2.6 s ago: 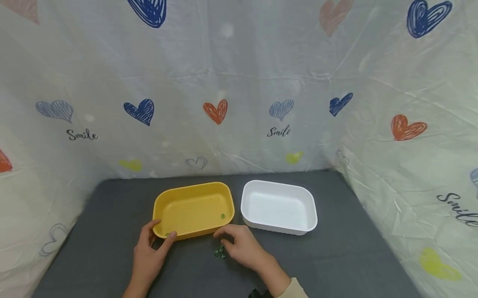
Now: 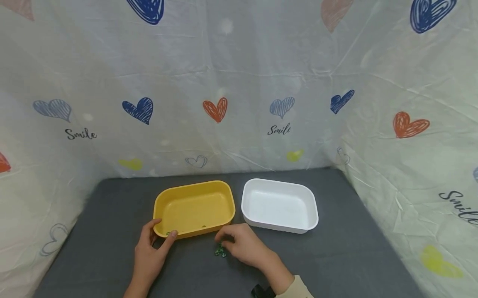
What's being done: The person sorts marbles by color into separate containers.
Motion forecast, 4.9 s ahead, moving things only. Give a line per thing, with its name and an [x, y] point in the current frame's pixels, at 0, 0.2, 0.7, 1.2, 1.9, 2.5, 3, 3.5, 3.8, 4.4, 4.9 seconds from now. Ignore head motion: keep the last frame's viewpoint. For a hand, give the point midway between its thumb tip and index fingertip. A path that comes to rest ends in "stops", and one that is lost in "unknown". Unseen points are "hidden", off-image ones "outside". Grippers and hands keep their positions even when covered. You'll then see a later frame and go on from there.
green glass marble: [220, 243] [220, 242] [222, 230] [214, 214] [219, 213] [218, 213] [218, 214] [217, 215] [205, 228] stops
right hand: [216, 244] [216, 242] [216, 229] [209, 215] [213, 212] [213, 212] [213, 212] [213, 213] [214, 214] [218, 220] [219, 233]

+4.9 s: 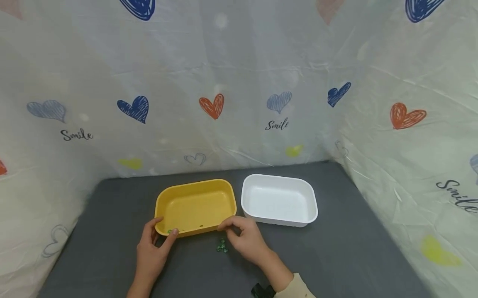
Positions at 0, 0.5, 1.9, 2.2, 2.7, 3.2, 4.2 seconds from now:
green glass marble: [223, 241] [223, 241] [220, 242] [219, 242] [217, 241] [215, 232] [211, 214]
right hand: [219, 230] [218, 238] [216, 243] [216, 242] [214, 240] [216, 232] [213, 213]

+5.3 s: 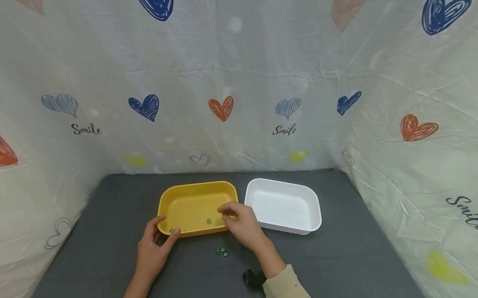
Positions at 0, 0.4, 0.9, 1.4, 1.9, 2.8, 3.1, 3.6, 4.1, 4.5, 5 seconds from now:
right hand: [219, 215] [219, 216] [217, 216] [217, 217] [216, 220] [217, 247] [215, 249] stops

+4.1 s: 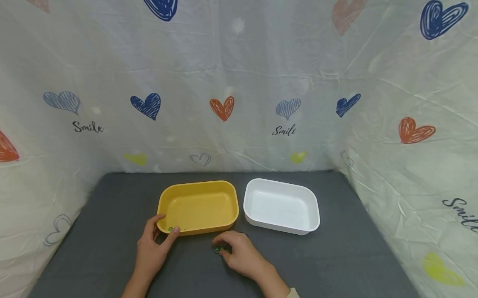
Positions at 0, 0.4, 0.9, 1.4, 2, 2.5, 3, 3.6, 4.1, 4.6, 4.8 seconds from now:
green glass marble: [221, 248] [221, 248] hidden hidden hidden [226, 214] [223, 215] [217, 220] [173, 226] stops
right hand: [214, 249] [214, 248] [212, 247] [210, 246] [215, 234] [221, 213] [218, 214] [214, 218] stops

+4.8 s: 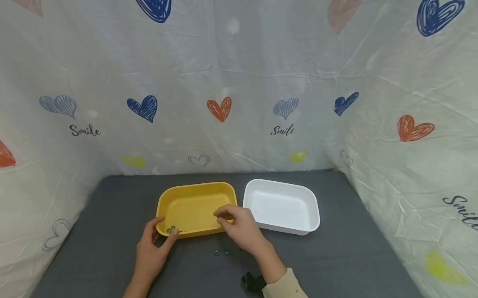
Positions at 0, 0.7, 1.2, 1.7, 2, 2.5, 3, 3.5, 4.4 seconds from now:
green glass marble: [217, 253] [217, 253] [217, 253] [217, 253] [217, 253] [217, 251] [218, 251] [217, 249] [222, 237]
right hand: [214, 218] [208, 233] [208, 244] [210, 248] [209, 252] [210, 253] [211, 250] [209, 247] [216, 236]

